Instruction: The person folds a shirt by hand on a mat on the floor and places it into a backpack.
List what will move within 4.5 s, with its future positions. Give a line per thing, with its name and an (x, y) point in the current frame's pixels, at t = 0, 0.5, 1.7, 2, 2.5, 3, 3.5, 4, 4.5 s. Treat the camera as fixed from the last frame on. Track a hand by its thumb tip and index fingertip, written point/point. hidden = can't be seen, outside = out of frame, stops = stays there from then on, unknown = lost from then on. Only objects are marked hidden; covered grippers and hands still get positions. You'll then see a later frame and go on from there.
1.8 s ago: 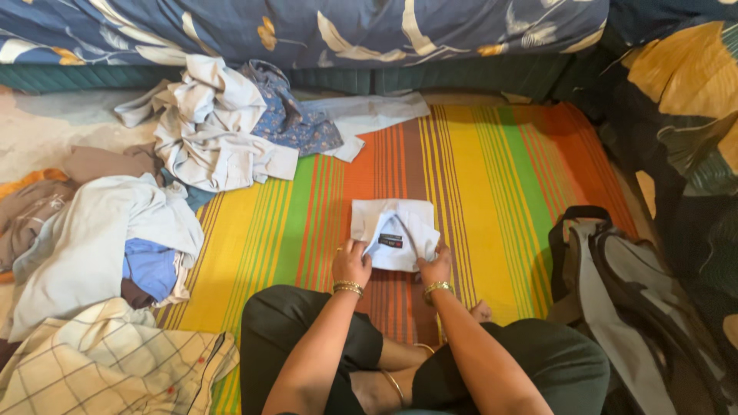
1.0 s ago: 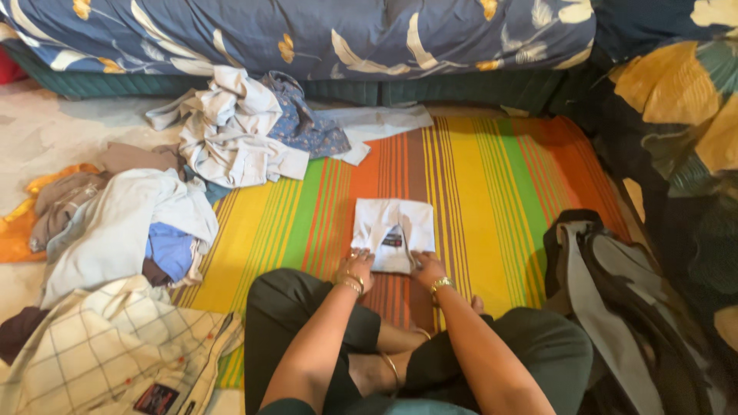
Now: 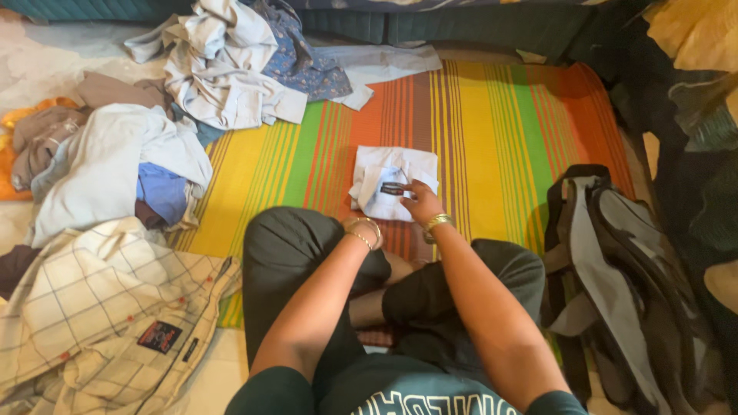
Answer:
folded white collared shirt: (394, 182) (394, 185) (392, 195) stops
left hand: (383, 240)/(369, 235) (386, 195)/(382, 183) (387, 197)/(388, 196) (388, 202)/(387, 198) (389, 208)/(391, 195) (389, 211)/(392, 191) stops
right hand: (402, 201)/(406, 188) (418, 195)/(429, 176) (395, 206)/(390, 199) (413, 199)/(414, 193) (406, 205)/(414, 198) (391, 200)/(391, 189) (380, 203)/(385, 186) (381, 198)/(388, 176) (380, 192)/(390, 174)

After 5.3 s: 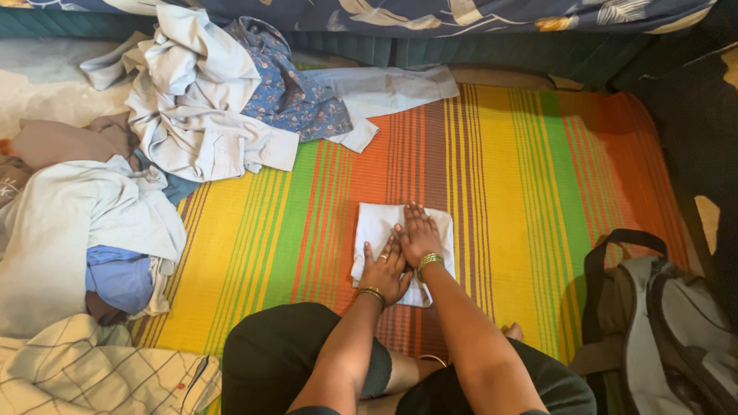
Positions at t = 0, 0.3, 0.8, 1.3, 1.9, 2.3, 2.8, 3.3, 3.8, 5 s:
left hand: (410, 273)/(405, 243) (409, 273)/(406, 246) (411, 275)/(407, 246) (410, 274)/(400, 238) (379, 260)/(365, 244) (381, 271)/(373, 254) (383, 273)/(388, 265) (382, 274)/(387, 267) (359, 253)/(355, 256) (385, 258)/(378, 238)
right hand: (399, 226)/(409, 205) (420, 227)/(442, 211) (443, 245)/(472, 234) (447, 265)/(473, 250) (420, 277)/(430, 250) (410, 286)/(414, 261) (408, 291)/(413, 269) (407, 289)/(403, 265) stops

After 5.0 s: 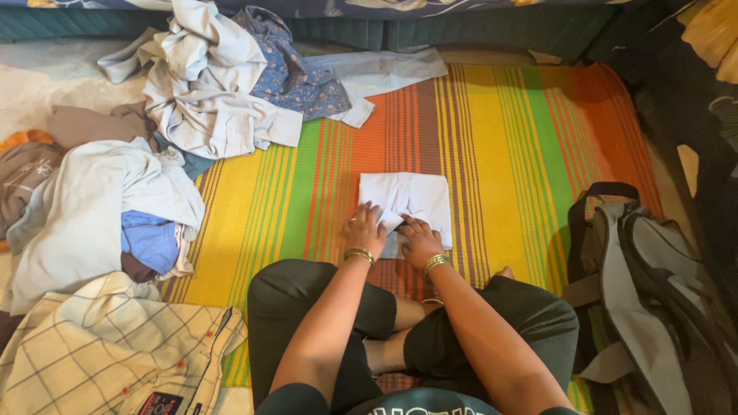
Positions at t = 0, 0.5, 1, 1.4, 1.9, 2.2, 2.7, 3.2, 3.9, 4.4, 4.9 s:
left hand: (382, 225)/(375, 207) (398, 242)/(387, 214) (395, 244)/(388, 214) (394, 242)/(388, 213) (394, 233)/(390, 204) (396, 218)/(385, 195) (393, 202)/(378, 181) (376, 181)/(357, 168) (355, 199)/(347, 187) (403, 223)/(399, 211) (400, 234)/(402, 213)
right hand: (405, 249)/(401, 230) (406, 249)/(402, 232) (398, 244)/(398, 215) (399, 245)/(398, 222) (398, 242)/(396, 225) (395, 243)/(396, 222) (391, 242)/(392, 225) (394, 242)/(395, 225) (398, 241)/(399, 224) (404, 247)/(403, 227) (423, 252)/(426, 227)

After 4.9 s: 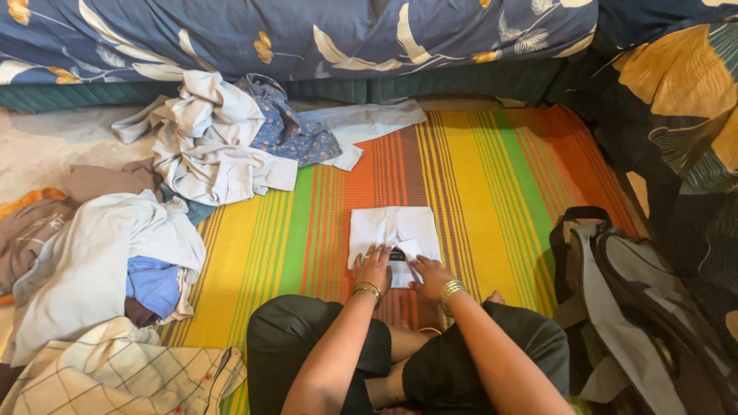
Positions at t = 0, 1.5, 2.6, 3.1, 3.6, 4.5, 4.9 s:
right hand: (410, 283)/(411, 260) (405, 260)/(409, 257) (409, 257)/(416, 254) (400, 257)/(413, 252) (401, 257)/(413, 249) stops

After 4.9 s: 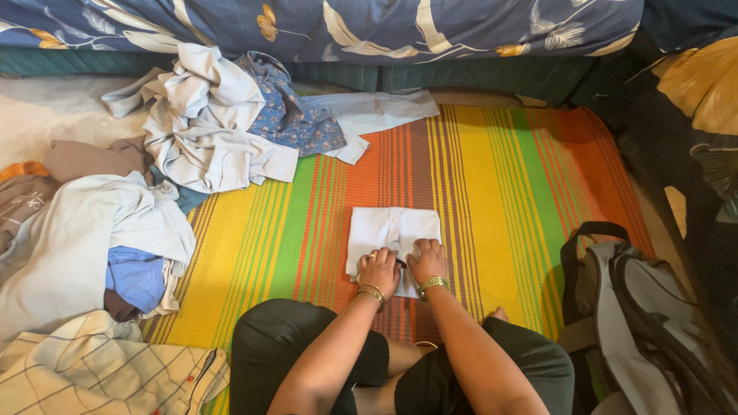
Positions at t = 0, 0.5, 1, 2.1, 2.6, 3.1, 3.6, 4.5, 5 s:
left hand: (398, 266)/(395, 253) (398, 269)/(396, 264) (397, 270)/(395, 262) (395, 279)/(394, 273) (399, 278)/(395, 261) (398, 278)/(395, 262) (397, 269)/(395, 257) (393, 257)/(392, 258) (393, 261)/(376, 247)
right hand: (409, 257)/(417, 243) (409, 257)/(418, 244) (397, 253)/(397, 250) (394, 257)/(394, 257) (397, 258)/(395, 255) (398, 261)/(397, 257) (404, 257)/(407, 252) (406, 262)/(428, 236) (405, 265)/(443, 236)

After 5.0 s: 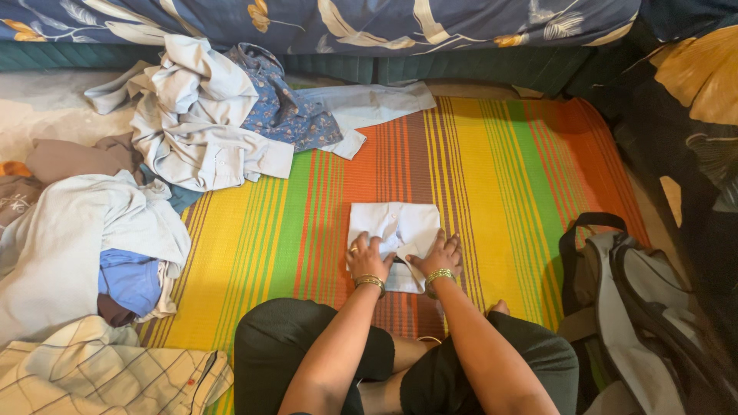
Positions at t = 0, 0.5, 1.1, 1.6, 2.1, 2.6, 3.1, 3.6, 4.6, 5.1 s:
folded white collared shirt: (394, 244) (394, 245) (397, 254) (408, 262) (422, 265) (551, 333) (554, 375) (543, 385) (500, 389) (500, 389)
gray and black backpack: (645, 319) (645, 319) (645, 319) (645, 319) (645, 319) (645, 319) (645, 319) (645, 319) (596, 369) (636, 364)
left hand: (394, 256)/(377, 241) (395, 259)/(349, 232) (395, 263)/(358, 249) (401, 264)/(380, 252) (402, 266)/(394, 255) (466, 307)/(473, 301) (502, 357)/(502, 333) (488, 355)/(484, 332) (579, 375)/(583, 383) (556, 380)/(559, 386)
right hand: (407, 259)/(444, 230) (407, 262)/(447, 236) (407, 265)/(427, 260) (416, 272)/(425, 261) (438, 278)/(442, 263) (571, 367)/(569, 338) (564, 404)/(569, 379) (624, 406)/(623, 388) outside outside

